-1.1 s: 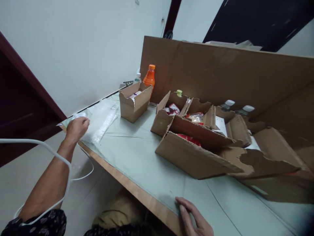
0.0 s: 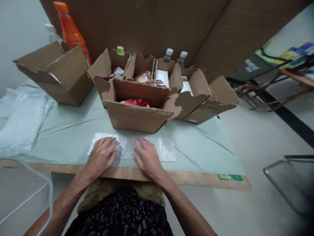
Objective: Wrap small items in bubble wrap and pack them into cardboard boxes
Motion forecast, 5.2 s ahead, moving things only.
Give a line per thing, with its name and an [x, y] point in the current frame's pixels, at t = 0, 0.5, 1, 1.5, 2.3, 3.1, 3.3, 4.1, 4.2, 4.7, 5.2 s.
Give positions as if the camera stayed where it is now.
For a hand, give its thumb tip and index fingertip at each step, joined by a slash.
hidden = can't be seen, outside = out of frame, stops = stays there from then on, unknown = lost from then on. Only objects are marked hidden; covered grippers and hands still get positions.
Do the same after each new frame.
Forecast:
bubble wrap strip: [130, 147] [136, 146] [136, 146] [139, 148] [111, 152] [102, 135] [100, 136] [100, 145] [101, 148] [103, 152] [104, 141]
left hand: [114, 148]/[119, 144] [115, 125]/[106, 111] [117, 134]/[112, 119] [108, 143]/[108, 137] [89, 118]/[80, 102] [100, 148]/[97, 134] [95, 153]/[92, 138] [97, 167]/[98, 157] [95, 164]/[98, 156] [96, 163]/[98, 152] [89, 157]/[89, 150]
right hand: [136, 153]/[133, 146] [164, 137]/[166, 125] [160, 138]/[160, 126] [178, 146]/[177, 140] [132, 172]/[133, 151] [121, 157]/[110, 151] [119, 154]/[110, 153] [111, 159]/[104, 156] [112, 158]/[106, 153] [114, 158]/[108, 153] [111, 144]/[107, 139]

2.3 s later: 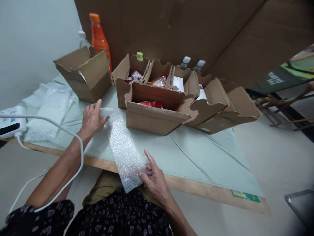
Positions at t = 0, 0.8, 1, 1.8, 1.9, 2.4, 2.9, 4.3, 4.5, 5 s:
bubble wrap strip: [123, 149] [115, 133] [113, 133] [111, 141] [112, 144] [113, 147] [115, 137] hidden hidden [94, 89]
left hand: [105, 115]/[100, 100] [112, 144]/[110, 131] [108, 148]/[107, 134] [109, 162]/[111, 152] [107, 159]/[111, 151] [109, 158]/[111, 148] [103, 151]/[103, 145] [137, 116]/[136, 103] [137, 117]/[135, 100] [141, 121]/[134, 108]
right hand: [141, 172]/[143, 151] [131, 156]/[122, 149] [129, 153]/[121, 151] [122, 156]/[116, 153] [124, 155]/[118, 150] [125, 156]/[120, 150] [123, 142]/[120, 137] [166, 113]/[167, 114] [168, 111]/[170, 110] [174, 128]/[174, 125]

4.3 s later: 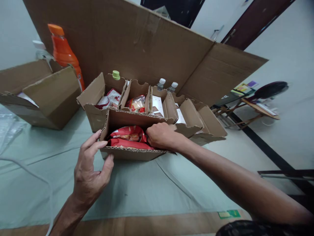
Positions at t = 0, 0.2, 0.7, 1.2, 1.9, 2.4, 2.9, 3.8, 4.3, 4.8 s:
cardboard box with red snack bags: [135, 138] [135, 139] [134, 138] [118, 152] [32, 175] [25, 157] [19, 153] [37, 135] [37, 137] [37, 131]
left hand: [110, 154]/[107, 141] [110, 155]/[104, 138] [117, 153]/[109, 135] [91, 188]/[77, 162] [40, 232]/[9, 216] [52, 214]/[3, 205] [53, 207]/[16, 194] [61, 187]/[28, 172] [54, 186]/[24, 173] [59, 175]/[32, 159]
right hand: [146, 138]/[147, 138] [148, 137]/[150, 135] [156, 156]/[155, 151] [144, 181]/[143, 175] [88, 155]/[89, 131] [79, 130]/[77, 109] [73, 135]/[70, 115] [87, 108]/[87, 91] [98, 103]/[97, 103] [89, 103]/[90, 97]

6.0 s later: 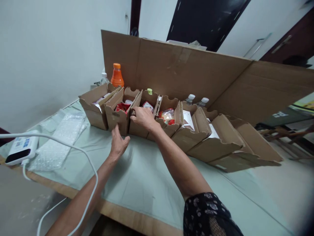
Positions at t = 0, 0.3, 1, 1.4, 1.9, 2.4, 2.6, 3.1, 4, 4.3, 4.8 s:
cardboard box with white and purple packs: [99, 105] [99, 105] [79, 117] [127, 174] [147, 157] [155, 142] [161, 142] [157, 142] stops
bubble wrap strip: [60, 141] [60, 141] [60, 141] [60, 141] [60, 141] [60, 141] [60, 141] [60, 141] [124, 184] [155, 193] [157, 192]
left hand: [127, 136]/[119, 122] [120, 146]/[115, 132] [84, 179]/[73, 165] [82, 192]/[66, 170] [125, 166]/[122, 153] [129, 164]/[122, 148] [136, 161]/[128, 142] [113, 181]/[118, 172] [75, 158]/[94, 156] [114, 172]/[110, 161] [116, 190]/[120, 177]
right hand: [133, 116]/[133, 115] [130, 110]/[130, 106] [91, 130]/[92, 132] [170, 164]/[164, 158] [170, 181]/[170, 167] [175, 176]/[175, 165] [170, 167]/[173, 157] [106, 169]/[99, 169] [154, 189]/[157, 195] [191, 195]/[191, 197] unknown

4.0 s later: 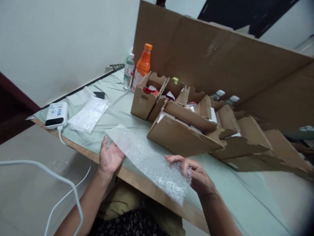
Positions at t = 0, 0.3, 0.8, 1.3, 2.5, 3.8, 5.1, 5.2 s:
cardboard box with white and purple packs: [185, 131] [185, 131] [185, 131] [185, 131] [193, 136] stops
bubble wrap strip: [150, 163] [172, 176] [174, 176] [171, 176] [171, 176] [165, 174] [170, 171] [170, 172]
left hand: [109, 133]/[122, 134] [140, 152]/[134, 141] [141, 166]/[145, 156] [127, 162]/[131, 155] [167, 143]/[160, 132] [142, 155]/[138, 149] [151, 165]/[152, 160] [156, 167]/[157, 162]
right hand: [187, 170]/[184, 177] [212, 183]/[209, 185] unknown

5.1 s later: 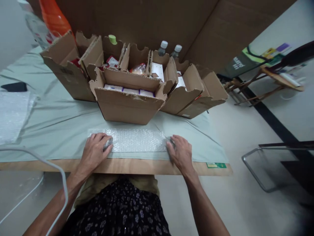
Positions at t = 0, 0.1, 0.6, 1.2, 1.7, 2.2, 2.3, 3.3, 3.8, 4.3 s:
bubble wrap strip: [133, 140] [132, 141] [130, 140] [113, 138] [111, 139] [114, 139] [117, 141] [122, 145] stops
left hand: [109, 143]/[111, 138] [112, 144]/[114, 138] [126, 146]/[127, 137] [96, 139]/[93, 129] [91, 140]/[84, 128] [100, 148]/[104, 140] [96, 146]/[100, 141] [107, 142]/[105, 132] [108, 141]/[106, 131] [113, 146]/[117, 141]
right hand: [166, 142]/[167, 138] [163, 142]/[164, 141] [150, 145]/[152, 136] [127, 144]/[123, 140] [136, 144]/[129, 141] [130, 138]/[125, 138] [134, 136]/[130, 136] [134, 136]/[132, 130] [139, 133]/[138, 135] [132, 148]/[127, 145]

